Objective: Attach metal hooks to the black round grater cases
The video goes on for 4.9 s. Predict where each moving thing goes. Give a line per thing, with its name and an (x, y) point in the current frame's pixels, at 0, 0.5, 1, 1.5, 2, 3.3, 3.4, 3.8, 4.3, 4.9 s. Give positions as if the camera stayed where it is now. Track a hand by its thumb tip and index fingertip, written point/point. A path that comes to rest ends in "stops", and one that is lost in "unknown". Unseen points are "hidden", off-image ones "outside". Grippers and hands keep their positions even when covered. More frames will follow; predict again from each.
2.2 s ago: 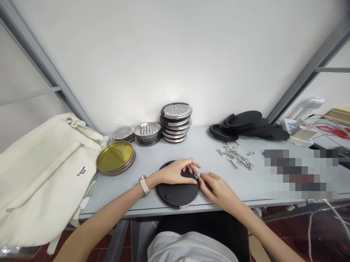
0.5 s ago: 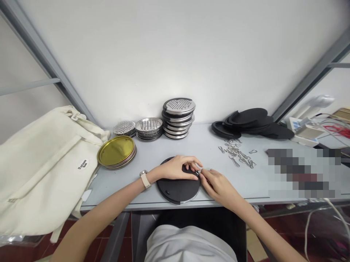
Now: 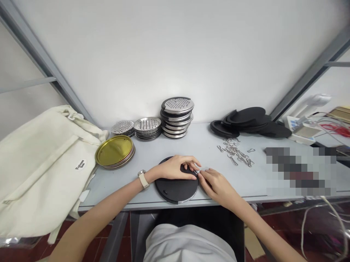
left hand: (197, 179)/(203, 168) (195, 179)/(204, 168) (196, 178)/(202, 168) (196, 178)/(200, 168) (196, 178)/(200, 169) (197, 170)/(199, 170) (196, 170)/(199, 170) (197, 170)/(197, 169) (199, 182)/(199, 171) (199, 181)/(201, 171)

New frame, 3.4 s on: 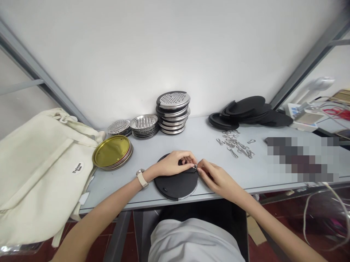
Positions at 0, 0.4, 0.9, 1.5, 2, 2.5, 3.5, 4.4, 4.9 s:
left hand: (194, 166)/(197, 165) (195, 166)/(195, 165) (197, 178)/(198, 166) stops
right hand: (200, 170)/(201, 174) (200, 170)/(203, 179) (199, 171)/(205, 181) (200, 171)/(206, 182) (200, 171)/(205, 180) stops

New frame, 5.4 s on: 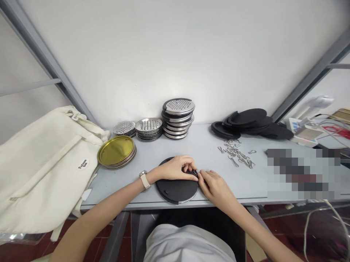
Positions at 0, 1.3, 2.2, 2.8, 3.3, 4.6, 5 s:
left hand: (198, 183)/(195, 173) (199, 182)/(196, 174) (199, 181)/(195, 174) (199, 181)/(195, 175) (199, 174)/(194, 175) (198, 180)/(199, 177) (197, 179)/(197, 177)

